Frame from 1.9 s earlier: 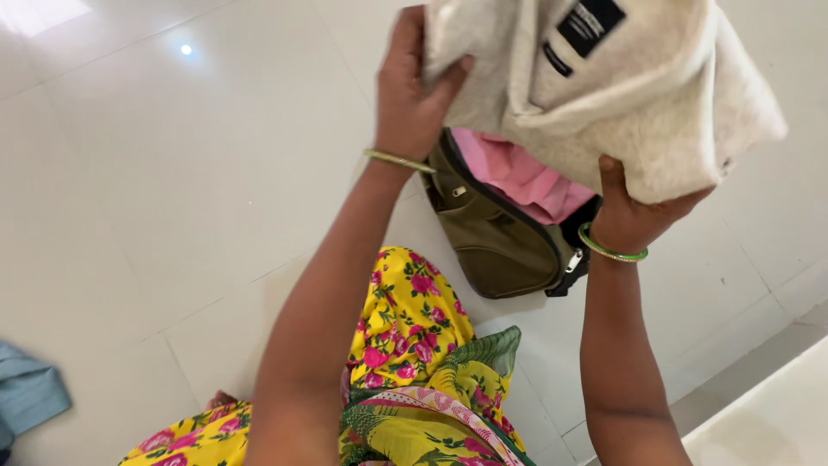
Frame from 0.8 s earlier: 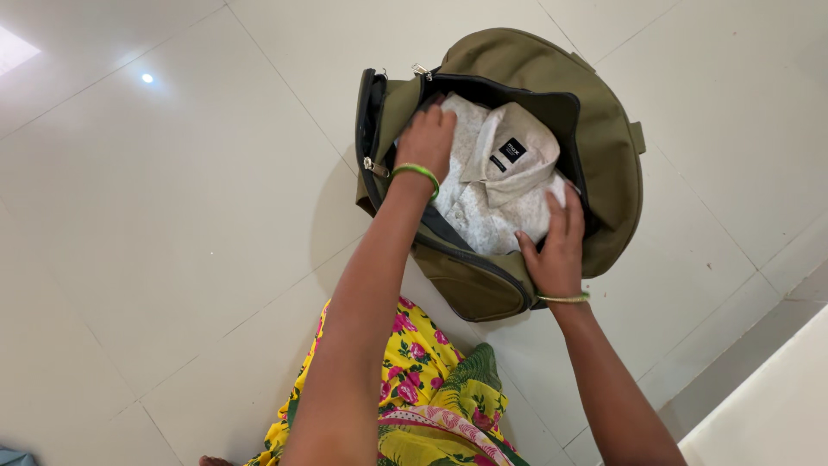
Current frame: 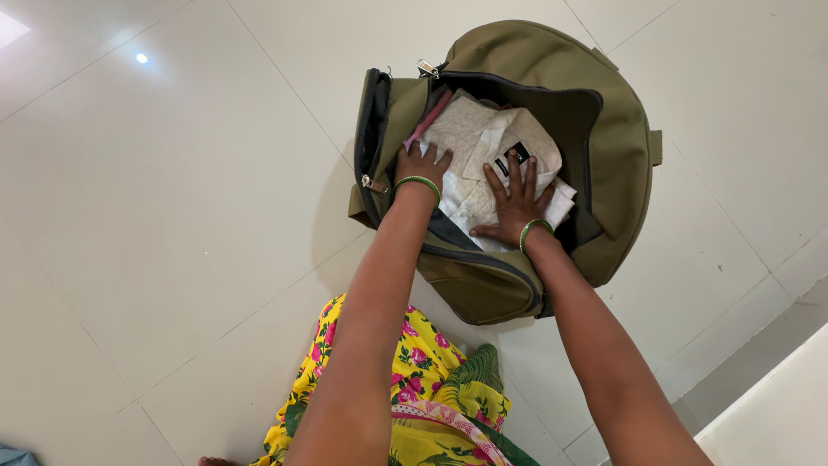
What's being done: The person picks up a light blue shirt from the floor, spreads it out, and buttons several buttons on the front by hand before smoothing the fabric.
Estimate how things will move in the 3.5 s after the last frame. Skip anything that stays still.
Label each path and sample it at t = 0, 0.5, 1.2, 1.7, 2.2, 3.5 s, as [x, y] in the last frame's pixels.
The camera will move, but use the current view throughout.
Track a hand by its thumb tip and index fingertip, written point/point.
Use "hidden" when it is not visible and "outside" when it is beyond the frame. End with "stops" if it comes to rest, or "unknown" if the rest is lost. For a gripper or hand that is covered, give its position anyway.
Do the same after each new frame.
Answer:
folded off-white shirt: [489, 166] [470, 164] [470, 287] hidden hidden hidden
light blue button-up shirt: [15, 457] [15, 457] [15, 457] [15, 457] [15, 457] outside
left hand: [433, 183]/[450, 148] [461, 191]/[450, 161] [127, 445]/[104, 432] outside outside [4, 452]/[10, 463]
right hand: [472, 238]/[485, 166] [471, 231]/[483, 156] [329, 262]/[312, 214] [303, 391]/[272, 364] [328, 368]/[303, 349] [288, 391]/[265, 383]

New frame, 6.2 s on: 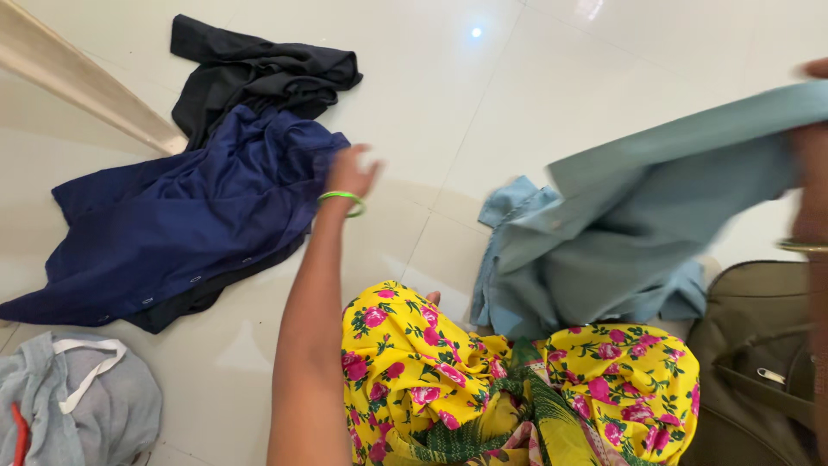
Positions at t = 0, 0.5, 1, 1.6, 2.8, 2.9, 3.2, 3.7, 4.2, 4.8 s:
light blue button-up shirt: [621, 227] [624, 258] [659, 224] [745, 199] [527, 204] [523, 206] [529, 203] [524, 201] [528, 206] [548, 200]
left hand: [383, 160]/[369, 143] [540, 175]/[558, 142] [511, 96]/[522, 80] [566, 39]/[546, 25] [452, 240]/[447, 208] [449, 252]/[444, 227] [423, 193]/[413, 180] [395, 195]/[386, 191] [381, 195]/[371, 188] [393, 157]/[385, 158]
right hand: [777, 122]/[801, 104] [695, 209]/[704, 175] outside outside [559, 302]/[560, 269] [563, 303]/[562, 280] [577, 267]/[589, 255] [597, 258]/[609, 258] [593, 262]/[600, 268] [655, 258]/[672, 259]

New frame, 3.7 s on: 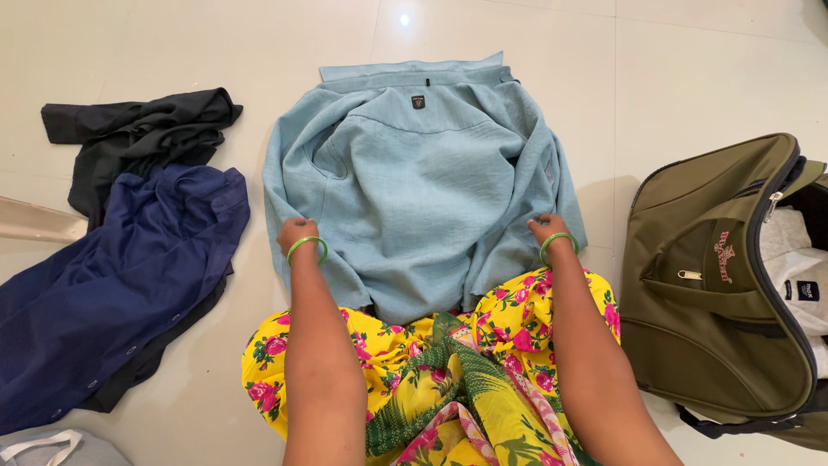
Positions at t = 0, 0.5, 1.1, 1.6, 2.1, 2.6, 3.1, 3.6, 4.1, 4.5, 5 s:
light blue button-up shirt: [422, 189] [426, 193] [425, 185] [430, 187] [448, 195] [448, 191] [444, 193] [440, 193] [441, 199] [442, 202] [459, 205]
left hand: [312, 220]/[303, 219] [294, 225]/[283, 221] [279, 188]/[274, 192] [324, 183]/[309, 164] [419, 250]/[412, 244] [421, 268]/[422, 251] [443, 248]/[432, 245] [421, 252]/[419, 243] [421, 276]/[425, 269] [429, 274]/[431, 272] [442, 291]/[436, 285]
right hand: [525, 218]/[540, 213] [524, 222]/[537, 226] [575, 201]/[591, 197] [534, 209]/[540, 210] [464, 259]/[461, 248] [456, 281]/[452, 253] [458, 257]/[459, 248] [456, 270]/[456, 263] [461, 284]/[461, 276] [460, 294]/[462, 287] [469, 292]/[468, 287]

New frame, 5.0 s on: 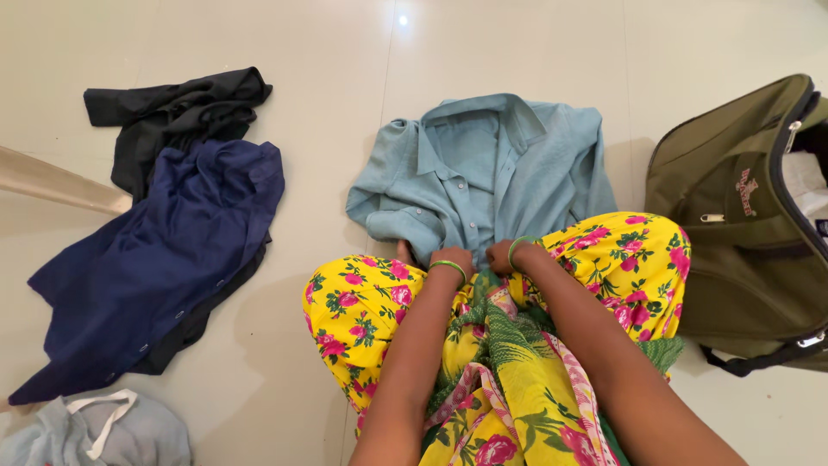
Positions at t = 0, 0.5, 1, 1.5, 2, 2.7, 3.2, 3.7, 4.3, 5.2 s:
left hand: [470, 269]/[464, 264] [464, 211]/[464, 202] [439, 183]/[440, 171] [447, 178]/[440, 173] [415, 137]/[394, 121] [408, 142]/[405, 134] [376, 139]/[367, 130] [372, 126]/[368, 114] [439, 178]/[430, 160] [445, 235]/[439, 202]
right hand: [497, 271]/[495, 266] [476, 254]/[482, 251] [497, 179]/[500, 176] [496, 164]/[501, 168] [530, 136]/[559, 116] [559, 121]/[556, 120] [582, 126]/[594, 119] [566, 118]/[572, 113] [519, 168]/[537, 158] [487, 246]/[478, 227]

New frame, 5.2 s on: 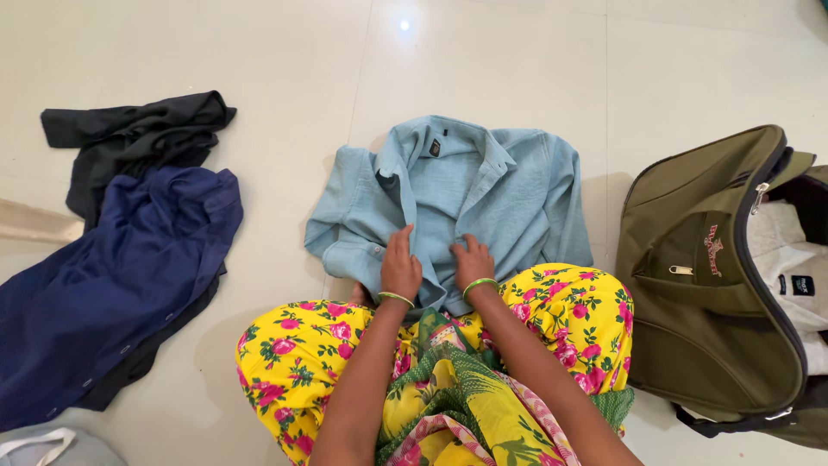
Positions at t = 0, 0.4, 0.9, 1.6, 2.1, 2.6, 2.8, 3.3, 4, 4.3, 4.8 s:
light blue button-up shirt: [448, 210] [447, 214] [446, 218] [452, 220] [451, 212] [447, 213] [447, 212] [456, 211] [452, 200] [454, 186] [451, 185]
left hand: [414, 257]/[408, 224] [403, 253]/[405, 223] [429, 285]/[436, 275] [415, 227]/[416, 222] [428, 217]/[424, 215] [427, 214]/[422, 213] [433, 208]/[427, 206] [442, 199]/[435, 192] [421, 194]/[420, 190] [433, 190]/[431, 177] [436, 190]/[435, 181]
right hand: [460, 267]/[452, 247] [469, 271]/[451, 246] [460, 290]/[449, 284] [472, 228]/[475, 221] [461, 218]/[474, 215] [462, 212]/[465, 217] [466, 208]/[476, 213] [467, 211]/[480, 214] [466, 196]/[478, 193] [454, 201]/[462, 195] [445, 207]/[448, 198]

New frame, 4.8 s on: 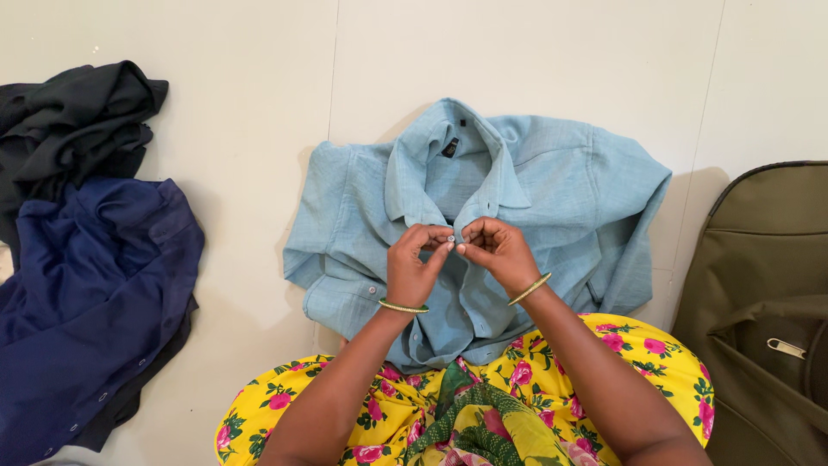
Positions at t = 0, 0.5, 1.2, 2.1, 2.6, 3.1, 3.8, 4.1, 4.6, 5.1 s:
left hand: [449, 243]/[448, 231] [447, 243]/[443, 236] [447, 244]/[446, 237] [447, 241]/[442, 243] [446, 244]/[436, 239] [446, 244]/[432, 240] [448, 247]/[431, 245] [439, 243]/[436, 231] [432, 243]/[428, 232] [437, 303]/[457, 245]
right hand: [461, 250]/[463, 239] [463, 247]/[465, 237] [462, 246]/[463, 243] [456, 250]/[455, 245] [454, 257]/[456, 253] [459, 253]/[465, 248] [460, 246]/[458, 241] [473, 245]/[461, 221] [488, 234]/[488, 220] [490, 240]/[491, 216]

